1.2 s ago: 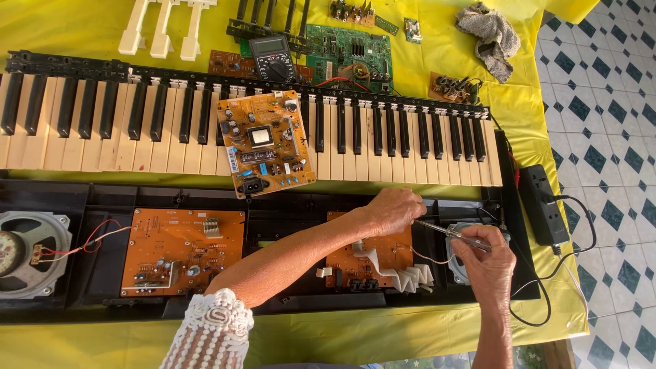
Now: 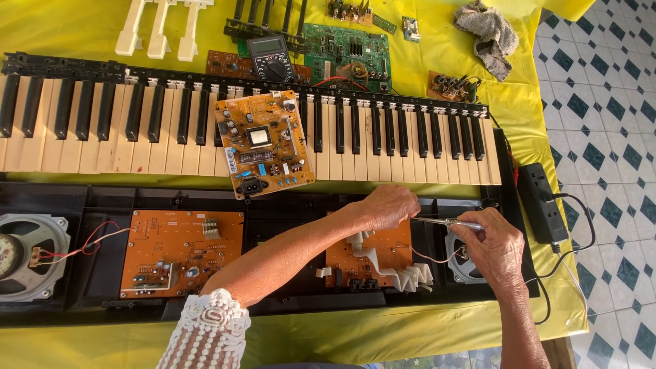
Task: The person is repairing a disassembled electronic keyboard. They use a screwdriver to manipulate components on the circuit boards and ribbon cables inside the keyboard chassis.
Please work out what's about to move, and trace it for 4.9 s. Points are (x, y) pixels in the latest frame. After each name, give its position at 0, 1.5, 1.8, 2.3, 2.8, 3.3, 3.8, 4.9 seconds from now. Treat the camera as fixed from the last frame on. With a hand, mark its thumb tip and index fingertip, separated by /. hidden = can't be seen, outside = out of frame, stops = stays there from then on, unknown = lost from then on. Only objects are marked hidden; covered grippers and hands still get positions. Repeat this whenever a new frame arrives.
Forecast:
slim clear-handled screwdriver: (447, 221) (451, 220) (457, 215) (458, 205) (455, 199) (449, 202) (450, 204) (443, 207)
left hand: (405, 216)/(407, 217) (403, 215)/(407, 214) (430, 222)/(428, 212) (431, 220)/(425, 217) (427, 217)/(421, 214) (418, 219)/(417, 220) (419, 216)/(419, 213) (424, 221)/(417, 219)
right hand: (452, 223)/(459, 219) (450, 222)/(456, 219) (450, 217)/(458, 216) (458, 206)/(461, 197) (452, 190)/(461, 189) (447, 198)/(463, 183) (444, 197)/(467, 191) (440, 196)/(450, 199)

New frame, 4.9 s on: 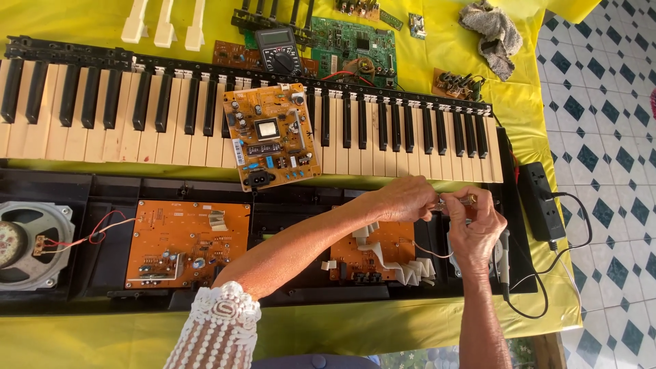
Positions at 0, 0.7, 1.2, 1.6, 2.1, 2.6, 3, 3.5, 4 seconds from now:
slim clear-handled screwdriver: (450, 203) (454, 203) (453, 206) (455, 211) (450, 208) (448, 209) (446, 205) (408, 198) (417, 197)
left hand: (427, 218)/(421, 215) (423, 215)/(425, 215) (421, 215)/(426, 216) (422, 215)/(425, 218) (432, 197)/(432, 202) (378, 190)/(377, 194) (367, 203)/(366, 202) (349, 210)/(353, 208) (341, 211)/(352, 206)
right hand: (448, 193)/(458, 195) (450, 195)/(459, 196) (450, 203)/(455, 196) (452, 210)/(458, 202) (455, 198)/(459, 202) (461, 198)/(463, 204) (457, 195)/(462, 198) (413, 190)/(419, 188) (420, 190)/(426, 188)

